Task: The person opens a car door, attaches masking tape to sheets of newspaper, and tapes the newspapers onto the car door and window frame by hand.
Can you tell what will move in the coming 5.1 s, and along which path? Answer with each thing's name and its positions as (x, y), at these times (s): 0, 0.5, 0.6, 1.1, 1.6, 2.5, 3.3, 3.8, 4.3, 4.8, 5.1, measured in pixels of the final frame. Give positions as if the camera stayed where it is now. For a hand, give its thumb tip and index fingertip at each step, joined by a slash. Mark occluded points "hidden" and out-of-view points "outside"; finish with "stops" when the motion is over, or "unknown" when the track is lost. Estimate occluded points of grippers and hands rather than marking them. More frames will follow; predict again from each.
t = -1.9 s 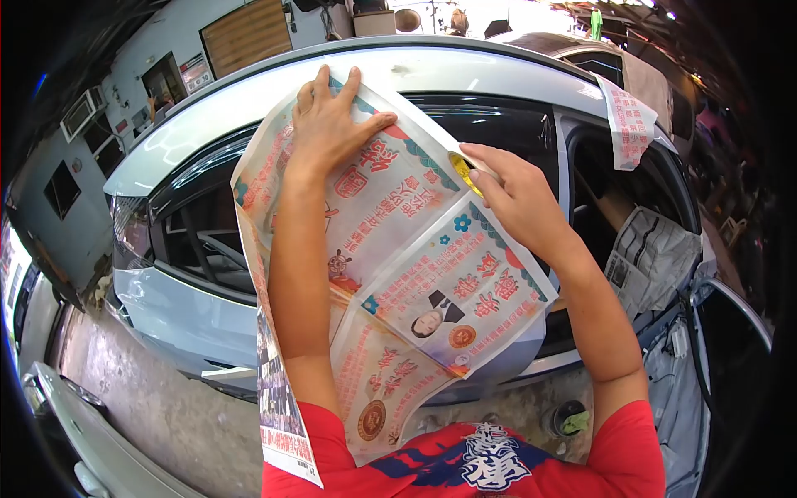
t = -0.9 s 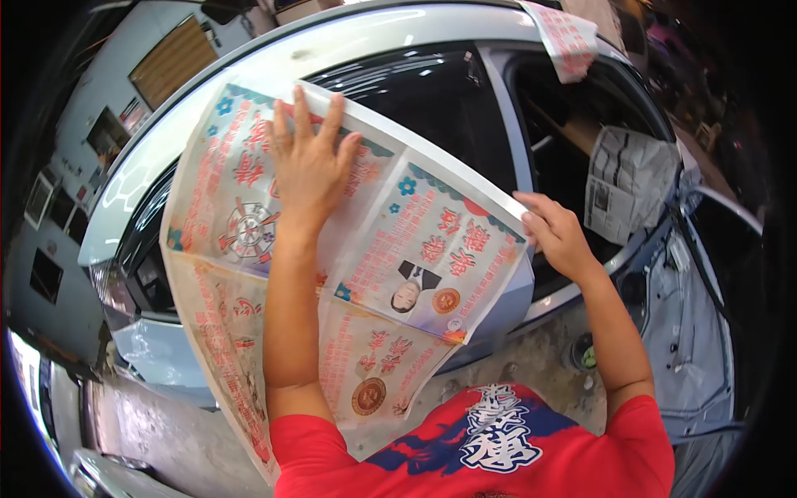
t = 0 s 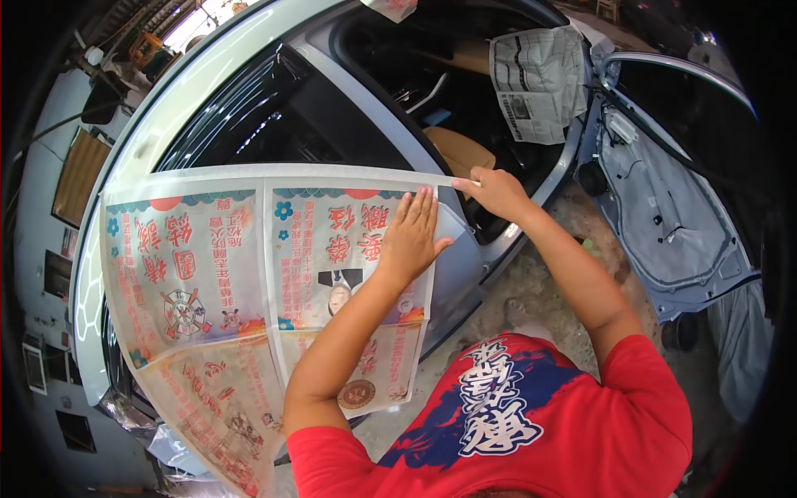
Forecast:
colorful newspaper sheet with red lettering: (268, 317) (268, 317) (267, 319) (279, 295) (463, 271) (317, 285) (259, 292) (260, 317) (328, 280) (615, 199) (665, 194)
masking tape roll with yellow core: (478, 184) (482, 193) (482, 195) (486, 204) (512, 210) (508, 199) (508, 188) (526, 173) (598, 169) (740, 231) (745, 255)
left hand: (453, 240)/(433, 198) (452, 236)/(435, 195) (448, 229)/(431, 189) (448, 198)/(444, 193) (473, 209)/(469, 205) (477, 210)/(469, 206) (424, 206)/(423, 201) (242, 179)/(237, 175) (207, 238)/(195, 224) (508, 201)/(513, 185) (571, 171)/(574, 168)
right hand: (457, 184)/(480, 190) (437, 181)/(459, 183) (437, 180)/(459, 183) (480, 205)/(485, 213) (490, 218)/(501, 218) (506, 223)/(502, 210) (497, 226)/(502, 224) (510, 216)/(516, 215) (580, 216)/(585, 215) (722, 247)/(728, 247) (731, 269)/(736, 267)

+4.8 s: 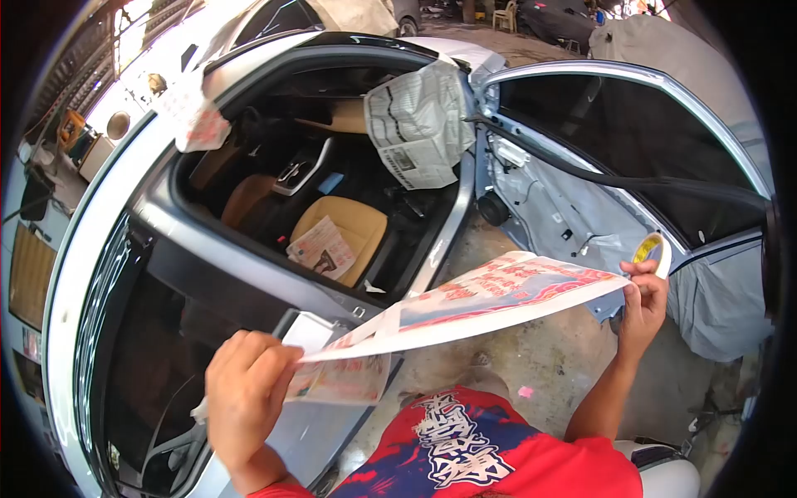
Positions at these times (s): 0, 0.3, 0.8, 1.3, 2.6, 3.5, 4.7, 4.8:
colorful newspaper sheet with red lettering: (430, 317) (532, 256) (538, 212) (507, 159) (483, 87) (473, 80) (479, 105) (477, 101)
masking tape roll with yellow core: (651, 258) (666, 269) (672, 279) (656, 217) (525, 8) (487, 14) (511, 26) (515, 24)
left hand: (295, 365)/(290, 356) (402, 274)/(404, 270) (462, 205)/(465, 202) (447, 150)/(448, 149) (467, 97)/(469, 99) (477, 101)/(476, 97) stops
right hand: (626, 284)/(634, 283) (649, 290)/(655, 287) (657, 286)/(660, 277) (631, 230)/(635, 226) (526, 24)/(527, 24) (490, 30)/(479, 26) (518, 40)/(509, 36) (520, 37)/(515, 33)

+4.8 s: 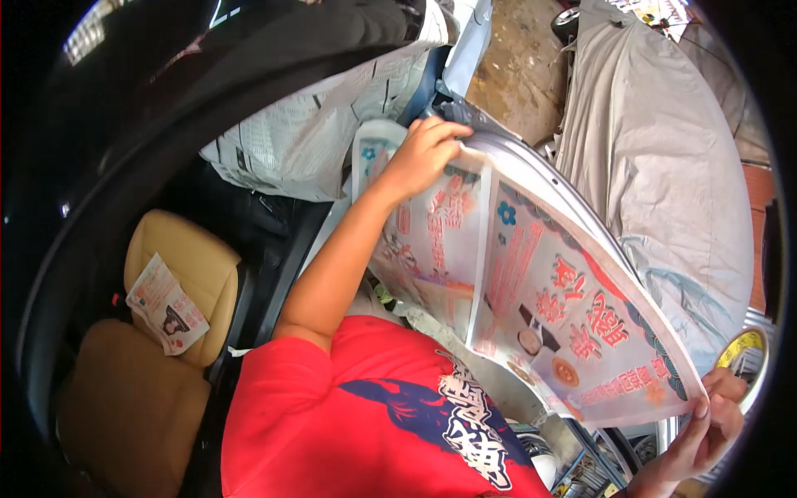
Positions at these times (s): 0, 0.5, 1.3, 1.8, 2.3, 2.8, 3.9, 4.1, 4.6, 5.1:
colorful newspaper sheet with red lettering: (492, 299) (510, 245) (554, 226) (560, 213) (548, 226) (542, 230) (552, 236) (572, 206) (569, 215) (547, 239)
masking tape roll with yellow core: (739, 371) (751, 245) (756, 212) (750, 190) (745, 186) (745, 186) (749, 255) hidden (759, 270) (739, 300)
left hand: (452, 149)/(460, 138) (442, 138)/(440, 143) (476, 135)/(472, 135) (478, 135)/(474, 137) (477, 135)/(471, 132) (475, 138)/(471, 137) (480, 141)/(490, 133) (499, 138)/(507, 129) (495, 142)/(504, 133) (510, 153)/(518, 133)
right hand: (704, 402)/(712, 400) (755, 291)/(753, 295) unknown

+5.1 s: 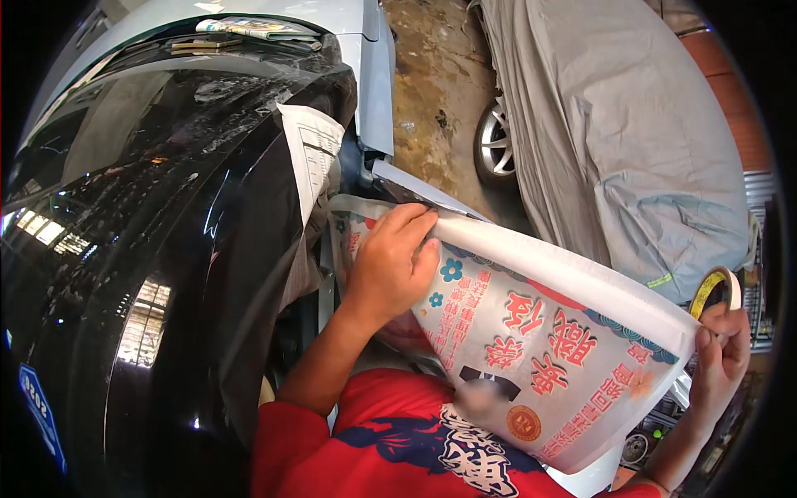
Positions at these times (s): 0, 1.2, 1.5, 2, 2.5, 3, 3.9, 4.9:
colorful newspaper sheet with red lettering: (479, 336) (462, 314) (454, 321) (434, 318) (455, 347) stops
masking tape roll with yellow core: (716, 299) (661, 290) (723, 280) (658, 299) stops
left hand: (431, 244)/(433, 216) (578, 337)/(584, 273) (584, 341)/(591, 295) (569, 336)/(585, 289) (371, 226)/(369, 206) (397, 210)/(390, 203) (383, 199)/(380, 197) (389, 199)/(390, 191)
right hand: (703, 333)/(711, 329) (658, 300)/(654, 271) (681, 293)/(683, 265) (621, 329)/(620, 307) stops

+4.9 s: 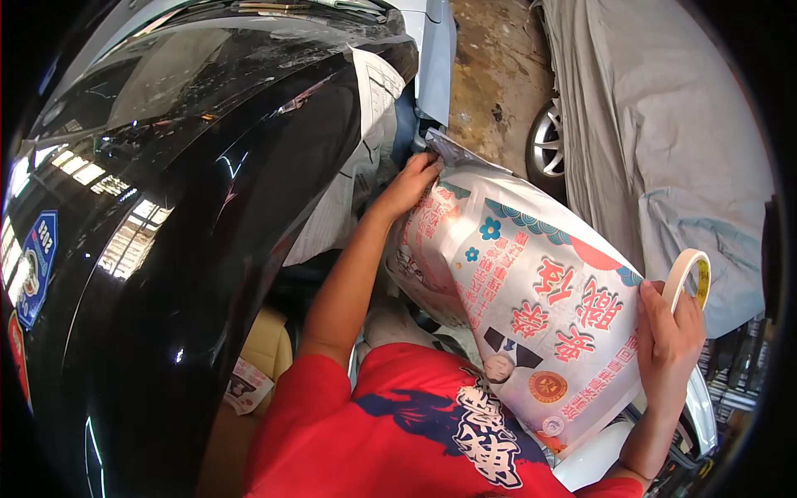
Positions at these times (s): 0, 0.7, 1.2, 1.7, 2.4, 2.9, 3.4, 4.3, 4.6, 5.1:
colorful newspaper sheet with red lettering: (486, 305) (554, 347) (547, 363) (540, 355) (539, 361) (544, 356) (540, 353) (552, 367) (545, 335) (535, 322)
masking tape roll with yellow core: (687, 284) (647, 467) (596, 411) (603, 379) (601, 377) (602, 379) (605, 376) (612, 368) (615, 366) (586, 355)
left hand: (438, 164)/(439, 158) (555, 381)/(573, 310) (589, 362)/(607, 330) (602, 330)/(608, 325) (592, 362)/(601, 357) (594, 360)/(599, 356) (592, 354)/(594, 350) (603, 344)/(608, 337) (597, 352)/(615, 337) (589, 331)/(609, 325)
right hand: (652, 306)/(651, 283) (607, 479)/(626, 467) (577, 408)/(598, 394) (585, 396)/(606, 368) (586, 385)/(591, 374) (586, 385)/(590, 376) (588, 386)/(594, 377) (621, 384)/(625, 378) (617, 374)/(616, 368) (606, 337)/(603, 335)

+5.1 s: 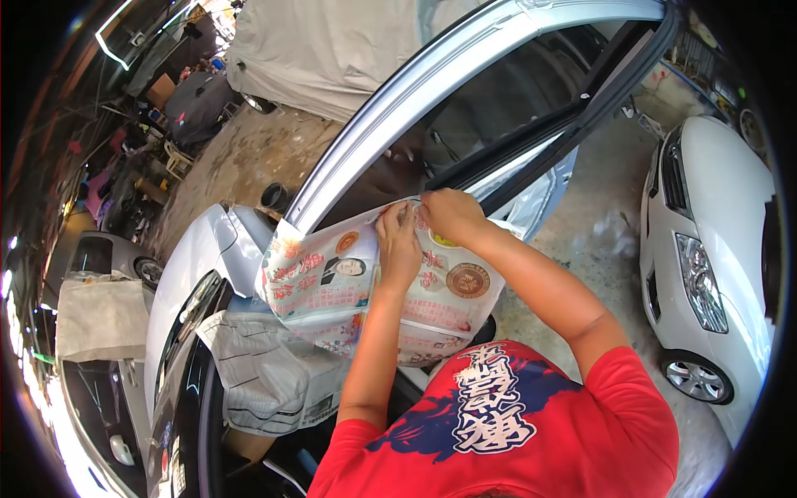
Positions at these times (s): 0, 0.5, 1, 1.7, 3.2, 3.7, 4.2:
colorful newspaper sheet with red lettering: (371, 289) (369, 281) (373, 270) (383, 275) stops
masking tape roll with yellow core: (443, 233) (438, 223) (451, 214) (505, 249) (557, 234) (547, 230) (577, 250)
left hand: (411, 230)/(410, 206) (411, 229)/(408, 204) (415, 233)/(416, 208) (489, 269)/(485, 253) (529, 256)/(526, 252) (533, 240)/(532, 235) (545, 253)/(542, 248)
right hand: (422, 210)/(431, 209) (419, 200)/(434, 200) (436, 177)/(452, 181) (511, 278)/(505, 253) (554, 258)/(548, 241) (554, 254)/(542, 225) (567, 242)/(558, 235)

